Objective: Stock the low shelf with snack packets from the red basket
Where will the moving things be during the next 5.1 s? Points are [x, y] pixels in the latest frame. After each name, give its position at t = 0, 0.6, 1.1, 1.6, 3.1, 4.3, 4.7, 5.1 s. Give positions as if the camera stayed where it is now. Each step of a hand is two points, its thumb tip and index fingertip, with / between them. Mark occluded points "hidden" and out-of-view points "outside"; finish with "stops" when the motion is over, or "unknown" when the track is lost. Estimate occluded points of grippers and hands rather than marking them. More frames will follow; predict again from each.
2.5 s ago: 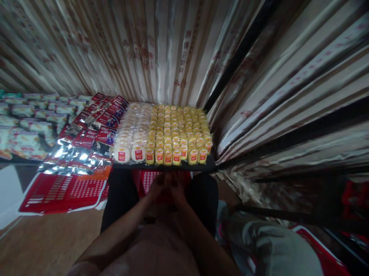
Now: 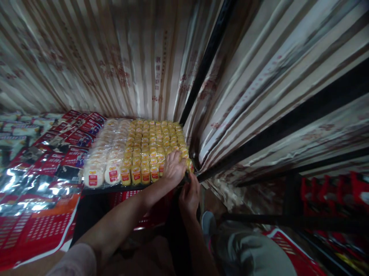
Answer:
left hand: [186, 166]/[188, 161] [190, 162]/[192, 161] [192, 157]/[193, 161] [188, 164]/[194, 161] unknown

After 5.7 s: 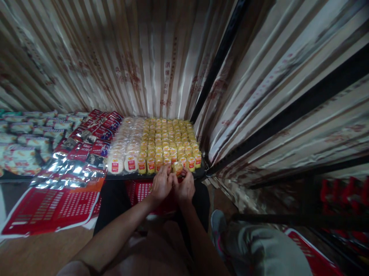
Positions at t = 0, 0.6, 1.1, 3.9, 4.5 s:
left hand: [170, 174]/[172, 165] [169, 174]/[171, 167] [167, 174]/[170, 168] [152, 188]/[154, 190] [150, 189]/[148, 184]

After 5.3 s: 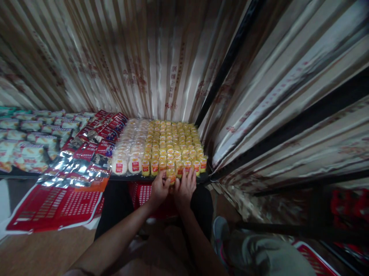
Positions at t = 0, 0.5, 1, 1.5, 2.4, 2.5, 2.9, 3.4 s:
yellow snack packet with red label: [171, 177] [174, 176] [174, 173] [174, 174] [187, 166] [187, 166] [183, 166] [183, 166]
left hand: [168, 178]/[168, 172] [172, 177]/[172, 171] [171, 174]/[172, 168] [172, 176]/[172, 170] [203, 172]/[205, 169] [204, 172]/[206, 170] [205, 169]/[207, 166] [202, 171]/[205, 168]
right hand: [179, 180]/[184, 169] [181, 170]/[197, 164] unknown

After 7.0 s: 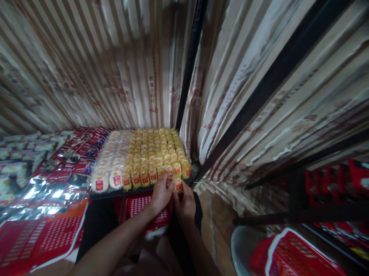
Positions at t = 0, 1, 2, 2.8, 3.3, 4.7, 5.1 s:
yellow snack packet with red label: [178, 185] [180, 175] [181, 170] hidden hidden [174, 171] [174, 171]
left hand: [173, 181]/[173, 176] [176, 184]/[181, 180] [180, 180]/[183, 175] [175, 176]/[180, 166] [173, 172]/[177, 162] [186, 149]/[184, 151] [184, 145]/[181, 148]
right hand: [175, 190]/[180, 181] [180, 181]/[182, 174] [186, 173]/[187, 166] [185, 163]/[187, 155] [183, 161]/[185, 155] stops

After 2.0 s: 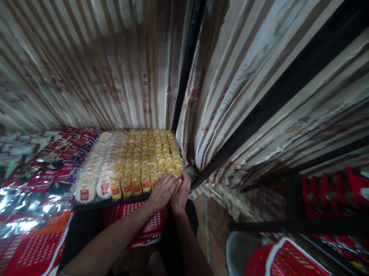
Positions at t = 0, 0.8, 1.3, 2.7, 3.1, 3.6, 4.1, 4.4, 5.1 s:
left hand: [174, 188]/[178, 182] [169, 184]/[174, 172] [167, 178]/[171, 168] [181, 153]/[179, 155] [180, 149]/[176, 152] [179, 148]/[175, 150] [180, 145]/[177, 145] [179, 144]/[177, 144] [155, 205]/[161, 198]
right hand: [181, 181]/[182, 172] [180, 170]/[182, 160] [178, 167]/[181, 160] stops

